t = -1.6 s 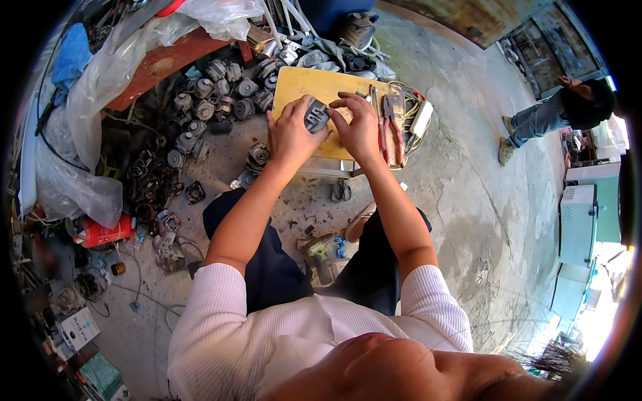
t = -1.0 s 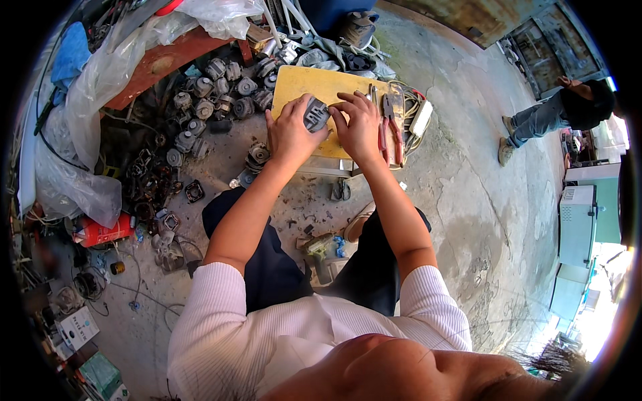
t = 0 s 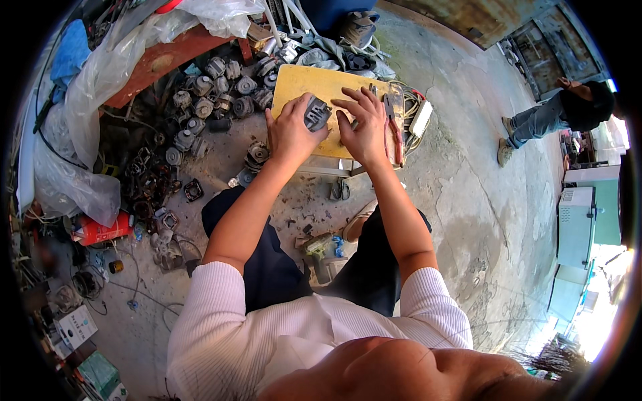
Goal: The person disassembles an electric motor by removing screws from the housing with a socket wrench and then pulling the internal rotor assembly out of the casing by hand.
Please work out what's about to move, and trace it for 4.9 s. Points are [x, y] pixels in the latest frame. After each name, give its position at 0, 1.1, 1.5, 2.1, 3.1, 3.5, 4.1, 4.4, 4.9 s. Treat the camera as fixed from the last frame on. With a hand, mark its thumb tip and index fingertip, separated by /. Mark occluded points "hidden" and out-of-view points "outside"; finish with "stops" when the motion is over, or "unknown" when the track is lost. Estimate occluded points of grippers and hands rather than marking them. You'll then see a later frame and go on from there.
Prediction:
gray electric motor: [316, 114] [315, 115] [314, 115] [316, 118] [302, 128] stops
long thin screw: [331, 109] [332, 109] [328, 110] [320, 113] [311, 123] [313, 120] [329, 116] [336, 114] [348, 114]
right hand: [339, 116]/[334, 106] [336, 109]/[336, 106] [332, 112]/[334, 107] [325, 113]/[325, 110] [307, 137]/[314, 118] [314, 126]/[316, 116] [345, 106]/[342, 97] [340, 112]/[336, 106] [355, 113]/[365, 108]

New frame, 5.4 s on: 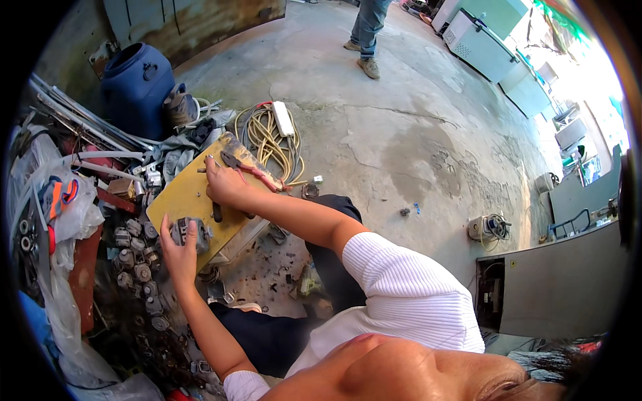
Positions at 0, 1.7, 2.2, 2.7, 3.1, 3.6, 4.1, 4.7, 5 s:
gray electric motor: [191, 235] [190, 233] [184, 231] [175, 215] [175, 212] [178, 221] [181, 223] [183, 219] [183, 218]
left hand: [191, 224]/[167, 215] [200, 229]/[164, 212] [186, 226]/[156, 213] [174, 214]/[146, 212] [177, 212]/[147, 212] [185, 228]/[155, 220] [191, 233]/[162, 218] [193, 228]/[166, 210] [193, 225]/[167, 208]
right hand: [212, 185]/[212, 161] [204, 210]/[208, 204] [206, 211]/[211, 206] [205, 209]/[210, 204] [204, 210]/[207, 207] [202, 205]/[205, 204] [205, 201]/[210, 198] [211, 204]/[205, 191] [214, 203]/[207, 190]

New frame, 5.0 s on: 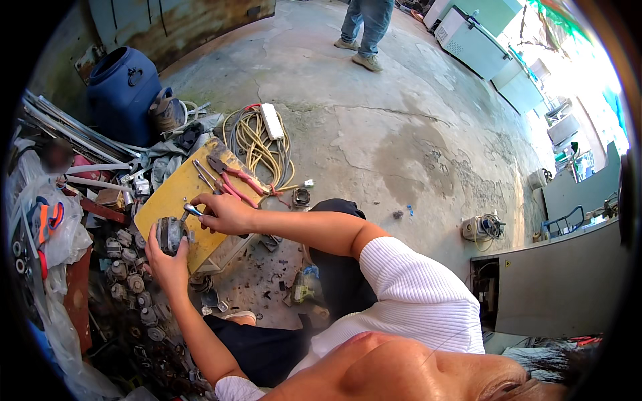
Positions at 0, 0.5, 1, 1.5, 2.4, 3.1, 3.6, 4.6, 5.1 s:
gray electric motor: [172, 235] [173, 236] [174, 234] [175, 235] [175, 236] [176, 237] [175, 241] [158, 243] [169, 248]
black-handled ratchet socket wrench: [211, 219] [216, 212] [212, 224] [202, 237] [192, 235] [197, 246] [195, 254] [184, 230] [182, 207]
left hand: [182, 241]/[154, 224] [186, 240]/[159, 224] [188, 241]/[157, 222] [189, 242]/[160, 222] [193, 240]/[161, 223] [191, 244]/[159, 227] [188, 244]/[158, 229] [162, 241]/[140, 228] [164, 245]/[150, 228]
right hand: [202, 219]/[194, 204] [209, 214]/[200, 196] [201, 222]/[194, 203] [189, 232]/[193, 210] [186, 224]/[187, 227] [191, 247]/[198, 215] [191, 257]/[189, 219] [189, 240]/[187, 230] [188, 201]/[181, 202]

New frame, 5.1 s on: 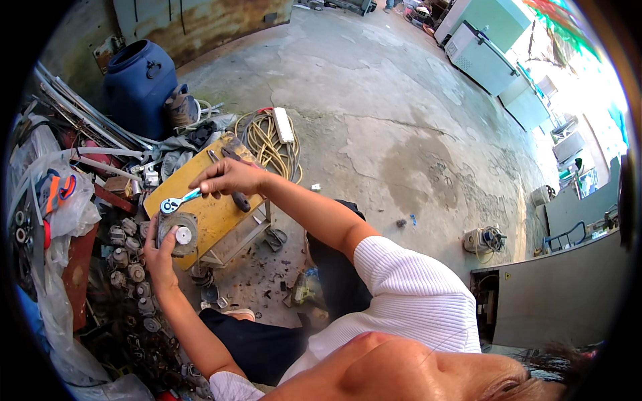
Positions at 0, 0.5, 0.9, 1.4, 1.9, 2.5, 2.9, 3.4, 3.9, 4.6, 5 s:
gray electric motor: [178, 234] [197, 231] [195, 224] [172, 208] [145, 226] [165, 225] [181, 222] [179, 215] [162, 214] [155, 222] [156, 223]
black-handled ratchet socket wrench: [195, 193] [207, 180] [202, 178] [167, 218] [154, 217] [172, 184] [198, 172] [198, 173] [169, 211] [165, 214] [169, 204]
left hand: [173, 229]/[160, 212] [201, 230]/[185, 210] [201, 221]/[183, 205] [161, 214]/[159, 201] [140, 220]/[134, 214] [154, 221]/[150, 207] [181, 218]/[166, 204] [192, 217]/[164, 203] [164, 209]/[155, 207] [151, 215]/[143, 212] [152, 214]/[142, 211]
right hand: [202, 187]/[194, 189] [207, 145]/[206, 150] [197, 156]/[190, 145] [183, 265]/[163, 251] [188, 248]/[155, 230] [192, 169]/[185, 173] [205, 151]/[205, 141] [198, 158]/[192, 133] [194, 244]/[183, 251] [186, 239]/[176, 240] [185, 222]/[169, 202]

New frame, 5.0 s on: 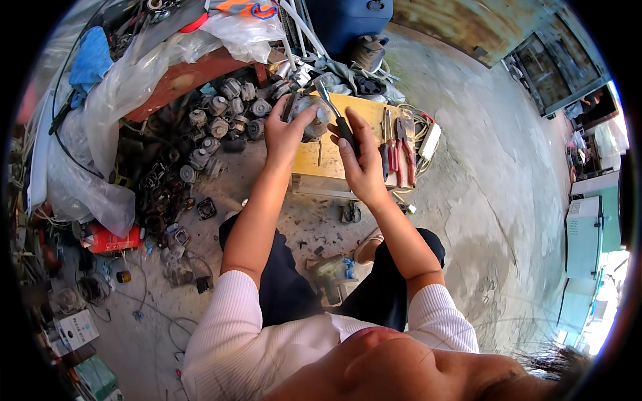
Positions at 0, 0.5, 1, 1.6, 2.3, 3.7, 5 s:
gray electric motor: [306, 115] [314, 126] [325, 146] [326, 129] [317, 128] [336, 135] [340, 138]
black-handled ratchet socket wrench: [337, 115] [349, 115] [377, 127] [358, 135] [361, 106] [377, 124] [377, 124]
left hand: [314, 107]/[301, 95] [314, 115]/[311, 101] [332, 146]/[327, 120] [338, 139]/[317, 109] [310, 112]/[317, 109] [345, 146]/[333, 115] [346, 151]/[338, 120]
right hand: [340, 142]/[343, 115] [363, 129]/[355, 115] [393, 118]/[391, 114] [353, 157]/[344, 156] [379, 140]/[361, 118] [366, 140]/[356, 128] [365, 147]/[358, 133]

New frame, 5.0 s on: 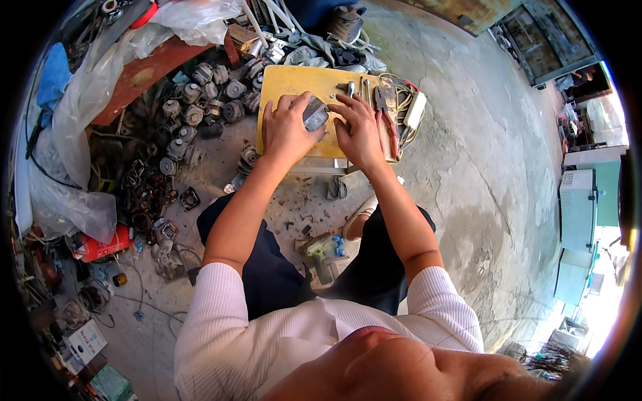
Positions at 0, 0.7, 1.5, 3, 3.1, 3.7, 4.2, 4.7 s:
gray electric motor: [313, 113] [313, 113] [313, 112] [312, 113] [313, 113] [316, 130] [313, 136] [304, 122]
left hand: [321, 126]/[309, 94] [320, 125]/[308, 94] [319, 124]/[308, 94] [319, 124]/[309, 93] [319, 124]/[309, 93] [323, 145]/[323, 91] [305, 119]/[318, 94] [299, 103]/[293, 89]
right hand: [341, 120]/[332, 106] [337, 119]/[333, 104] [336, 119]/[332, 104] [332, 114]/[334, 109] [332, 113]/[334, 108] [341, 118]/[333, 99] [340, 117]/[335, 115] [346, 115]/[349, 112]

